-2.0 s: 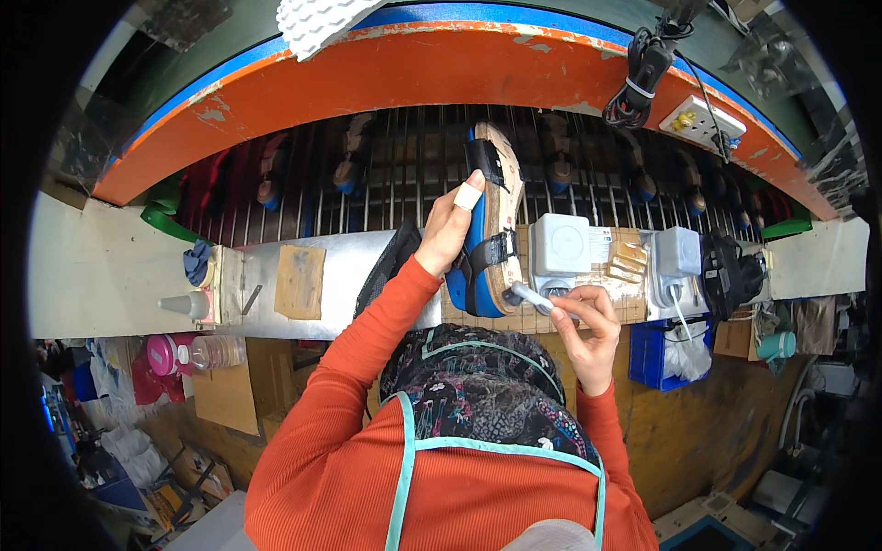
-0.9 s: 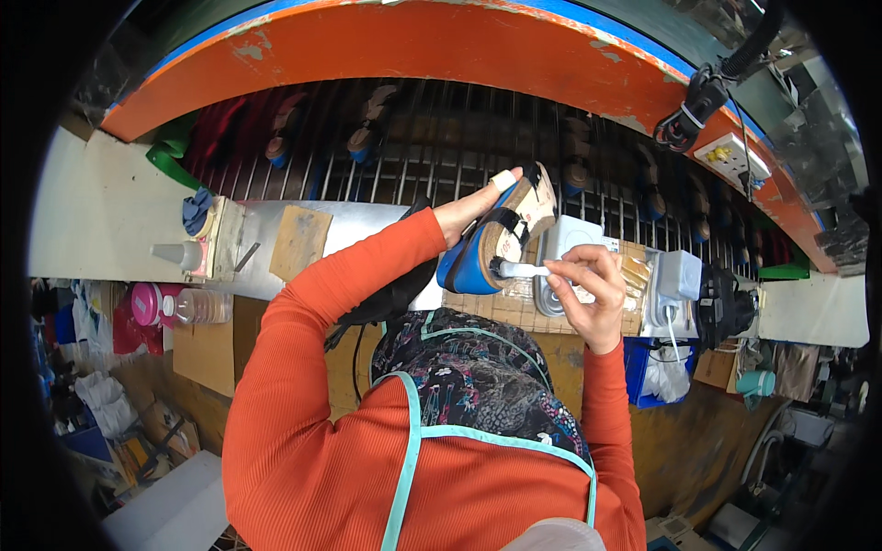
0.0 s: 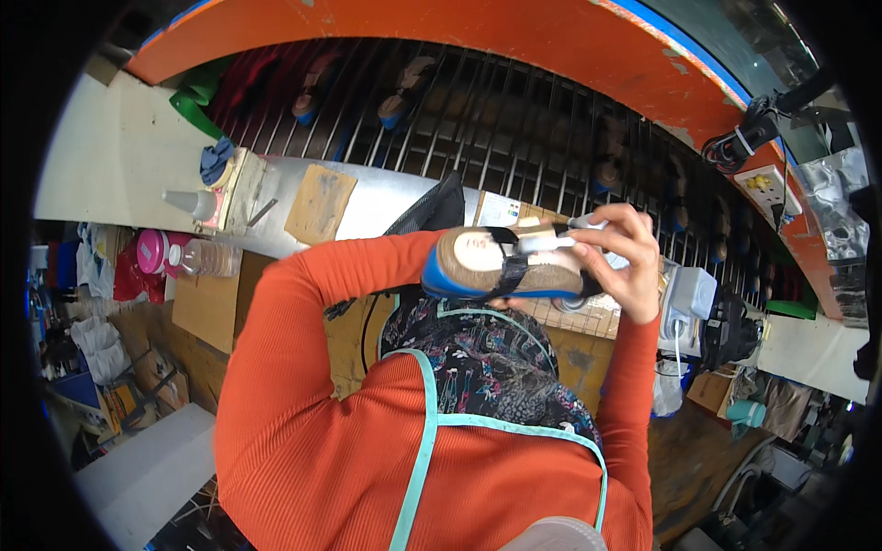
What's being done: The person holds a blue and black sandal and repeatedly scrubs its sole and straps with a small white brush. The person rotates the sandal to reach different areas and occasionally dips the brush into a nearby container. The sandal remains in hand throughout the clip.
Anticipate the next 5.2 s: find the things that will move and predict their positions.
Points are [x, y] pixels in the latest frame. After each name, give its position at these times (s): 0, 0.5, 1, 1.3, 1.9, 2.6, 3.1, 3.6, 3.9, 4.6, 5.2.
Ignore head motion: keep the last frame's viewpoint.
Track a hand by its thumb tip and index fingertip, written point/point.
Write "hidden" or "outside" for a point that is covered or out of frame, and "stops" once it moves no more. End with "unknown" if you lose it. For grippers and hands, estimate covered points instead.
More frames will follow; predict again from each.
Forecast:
blue and black sandal: [507, 264] [552, 217] [489, 157] [486, 137] [466, 141] [503, 118] stops
blue and black sandal: [608, 154] [608, 154] [608, 154] [608, 154] [580, 155] [559, 221] [505, 201] [426, 159] [470, 197] [597, 271] [588, 264]
small white brush: [543, 244] [612, 197] [614, 234] [636, 222] [631, 224] [623, 227] [580, 316] [574, 303] [574, 316] [611, 283] [658, 223]
left hand: [523, 210]/[556, 262] [516, 163]/[547, 199] [462, 132]/[500, 163] [469, 112]/[498, 125] [462, 144]/[468, 157] [533, 195]/[555, 204] [491, 265]/[502, 132] [446, 222]/[448, 146] [466, 173]/[510, 148] [589, 275]/[577, 242] [580, 265]/[572, 242]
right hand: [574, 251]/[572, 236] [616, 229]/[625, 218] [612, 247]/[611, 238] [634, 237]/[626, 230] [557, 156]/[590, 161] [587, 245]/[597, 239] [584, 335]/[584, 335] [580, 318]/[582, 321] [581, 326]/[572, 327] [613, 308]/[629, 296] [661, 258]/[679, 249]

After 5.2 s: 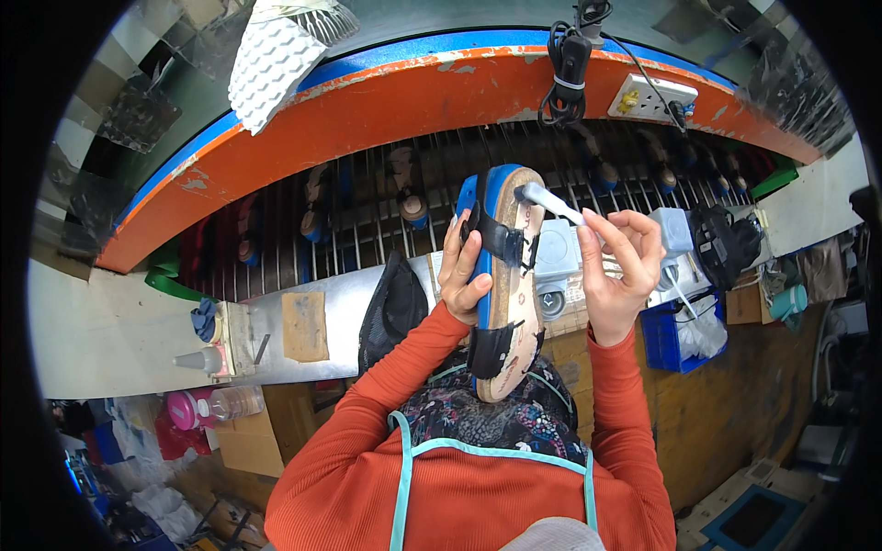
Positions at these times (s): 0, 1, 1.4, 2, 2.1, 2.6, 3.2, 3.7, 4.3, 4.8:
blue and black sandal: [504, 280] [509, 283] [508, 269] [491, 257] [491, 257] [490, 255] [494, 250] [494, 253] [498, 254] [492, 246]
small white brush: [554, 205] [554, 264] [566, 251] [526, 265] [527, 252] [527, 257] [530, 302] [537, 282] [533, 320] [537, 303]
left hand: [519, 280]/[486, 268] [519, 280]/[494, 266] [516, 269]/[483, 239] [504, 255]/[477, 242] [505, 255]/[479, 250] [505, 252]/[479, 245] [501, 235]/[479, 224] [506, 236]/[484, 222] [503, 234]/[490, 210] [487, 234]/[480, 195]
right hand: [577, 234]/[585, 216] [579, 275]/[582, 258] [577, 275]/[582, 258] [549, 288]/[553, 270] [549, 277]/[555, 259] [552, 275]/[556, 257] [551, 312]/[555, 297] [561, 297]/[565, 282] [564, 311]/[566, 297] [554, 322]/[555, 308]

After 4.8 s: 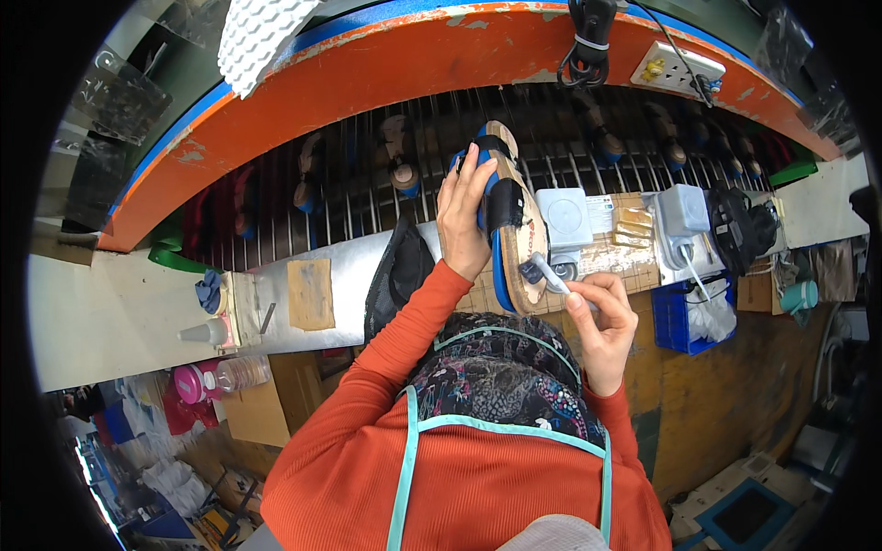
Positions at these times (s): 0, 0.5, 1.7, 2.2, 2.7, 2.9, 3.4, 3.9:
blue and black sandal: [504, 214] [498, 212] [511, 211] [515, 246] [518, 265] [477, 247] [390, 253] [493, 237]
small white brush: [550, 275] [548, 239] [535, 234] [540, 207] [560, 222] [592, 276] [568, 276] [586, 255]
left hand: [498, 201]/[492, 159] [487, 198]/[489, 161] [512, 251]/[505, 190] [503, 322]/[526, 265] [498, 338]/[539, 292] [471, 310]/[503, 241] [343, 207]/[435, 205] [457, 191]/[494, 191]
right hand: [567, 296]/[568, 282] [568, 264]/[574, 248] [552, 246]/[552, 227] [552, 213]/[552, 196] [577, 232]/[576, 218] [601, 288]/[602, 279] [585, 288]/[585, 286] [603, 276]/[607, 268]

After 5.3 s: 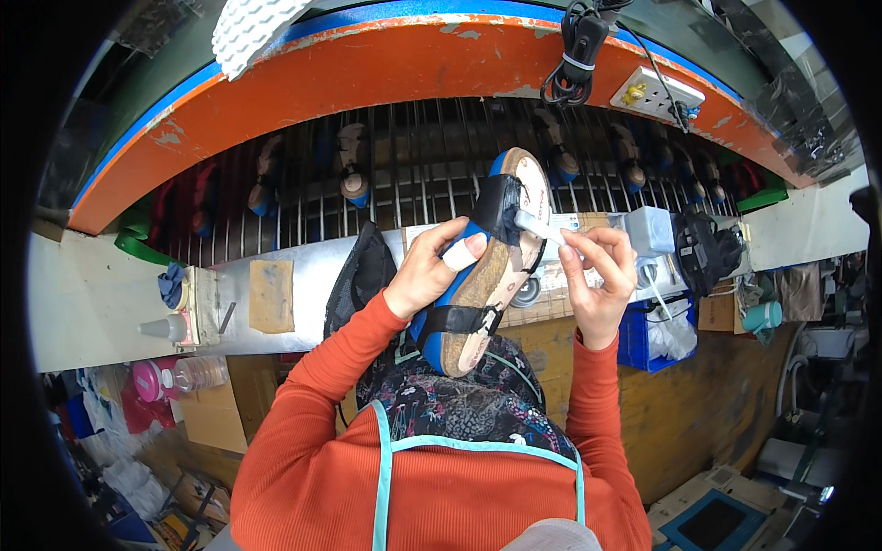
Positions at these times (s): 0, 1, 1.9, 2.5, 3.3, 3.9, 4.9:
blue and black sandal: [487, 264] [479, 254] [484, 256] [492, 247] [483, 238] [492, 247] [476, 235]
small white brush: [539, 227] [529, 268] [534, 255] [535, 259] [519, 276] [554, 246] [519, 278]
left hand: [484, 241]/[483, 246] [464, 216]/[483, 217] [483, 229]/[481, 225] [491, 217]/[487, 218] [500, 216]/[480, 206] [476, 213]/[495, 208] [485, 231]/[468, 205]
right hand: [560, 250]/[566, 232] [548, 286]/[551, 272] [551, 276]/[560, 259] [555, 279]/[563, 262] [554, 287]/[553, 273] [562, 277]/[565, 263] [542, 293]/[544, 279]

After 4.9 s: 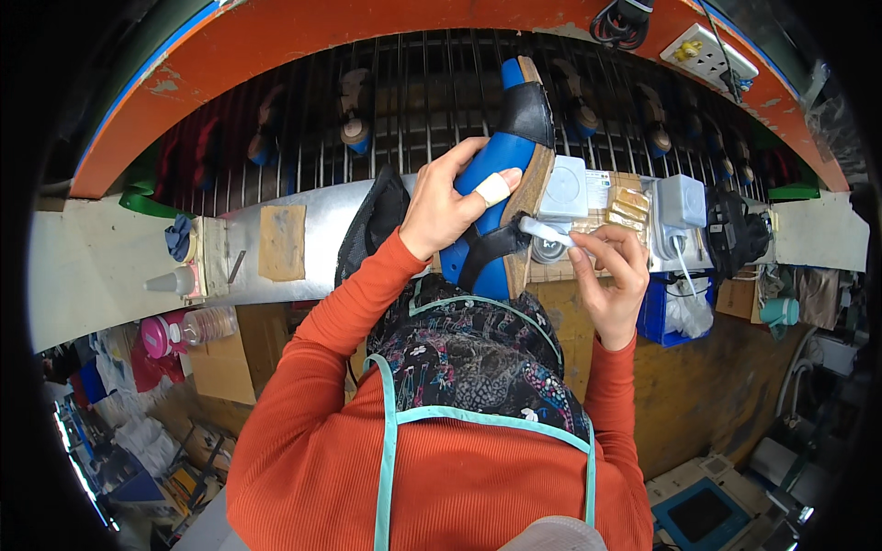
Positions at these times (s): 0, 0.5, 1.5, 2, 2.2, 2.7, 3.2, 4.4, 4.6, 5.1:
blue and black sandal: [504, 182] [503, 178] [483, 178] [482, 178] [485, 187] [479, 231] [485, 278] [513, 192] [516, 200] [446, 144]
small white brush: [549, 233] [550, 256] [539, 238] [540, 251] [542, 249] [515, 245] [498, 257] [559, 200] [597, 138] [581, 131]
left hand: [515, 178]/[497, 150] [511, 167]/[497, 148] [488, 173]/[475, 154] [479, 151]/[483, 148] [476, 147]/[491, 154] [488, 204]/[516, 210] [484, 241]/[513, 282] [475, 159]/[513, 165] [470, 177]/[507, 184] [423, 130]/[456, 138]
right hand: [572, 252]/[575, 237] [574, 262]/[578, 245] [562, 263]/[566, 247] [559, 267]/[564, 251] [559, 264]/[564, 248] [538, 246]/[537, 229] [526, 250]/[520, 233] [583, 226]/[591, 210] [612, 181]/[621, 163] [586, 149]/[576, 154]

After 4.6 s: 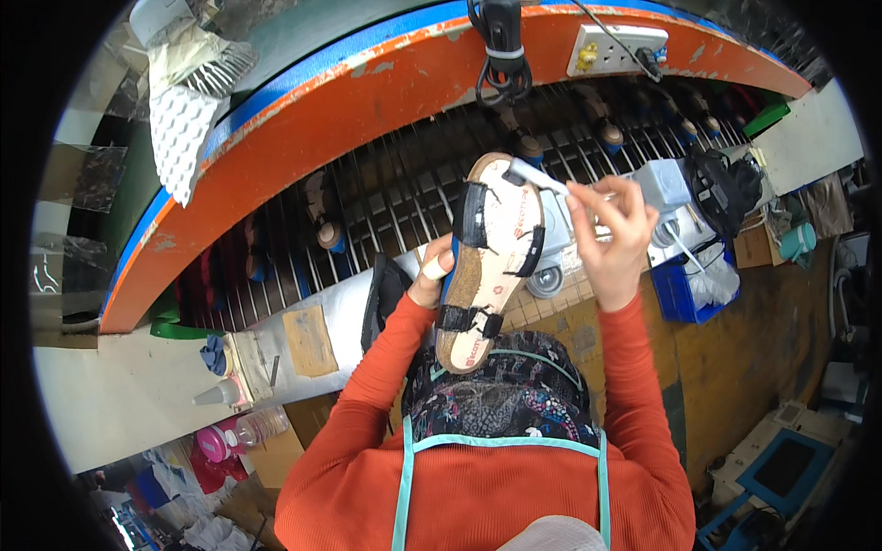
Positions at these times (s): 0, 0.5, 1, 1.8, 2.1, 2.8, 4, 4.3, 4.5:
blue and black sandal: [488, 262] [427, 216] [420, 218] [404, 171] stops
blue and black sandal: [522, 138] [522, 138] [517, 179] [500, 279] [452, 311] [414, 318] [487, 292] stops
small white brush: [540, 179] [539, 162] [558, 189] [592, 245] [570, 287] [566, 287] [558, 198] [556, 219] [554, 228]
left hand: [444, 254]/[483, 243] [403, 207]/[434, 205] [404, 214]/[419, 199] [480, 295]/[513, 262] [449, 361]/[440, 266] [434, 298]/[390, 254] [488, 268]/[487, 255] stops
right hand: [568, 213]/[569, 194] [548, 179]/[542, 186] [530, 163]/[542, 157] [562, 291]/[577, 271] [579, 298]/[584, 299] [579, 293]/[577, 299] [580, 228]/[589, 210] [581, 240]/[588, 222] [584, 245]/[589, 229]

